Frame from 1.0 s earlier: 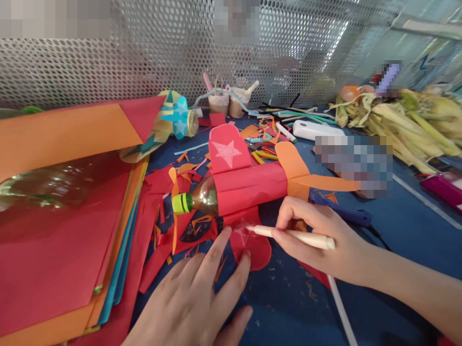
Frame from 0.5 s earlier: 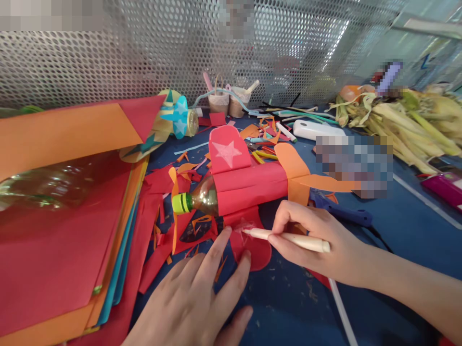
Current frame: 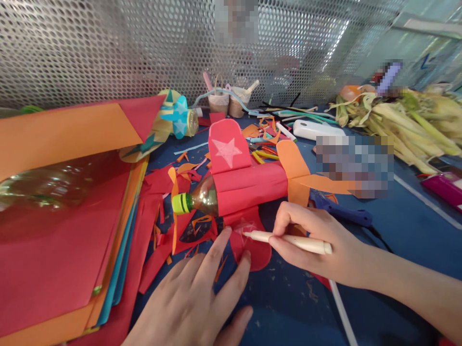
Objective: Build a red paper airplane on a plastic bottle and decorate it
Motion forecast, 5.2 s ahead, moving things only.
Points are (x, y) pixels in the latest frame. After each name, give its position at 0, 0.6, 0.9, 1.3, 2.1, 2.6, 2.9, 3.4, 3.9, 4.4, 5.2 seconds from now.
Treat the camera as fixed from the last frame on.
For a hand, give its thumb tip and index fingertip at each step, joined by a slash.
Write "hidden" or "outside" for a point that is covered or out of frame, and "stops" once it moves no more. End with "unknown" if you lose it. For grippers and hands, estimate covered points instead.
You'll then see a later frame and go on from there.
right hand: (271, 241)/(284, 242) (272, 239)/(288, 243) (273, 241)/(289, 243) (273, 239)/(290, 243) (273, 241)/(288, 242) (274, 237)/(294, 242) (275, 238)/(294, 243) (274, 236)/(295, 242) (274, 236)/(294, 242) (271, 237)/(289, 241) (271, 236)/(285, 238)

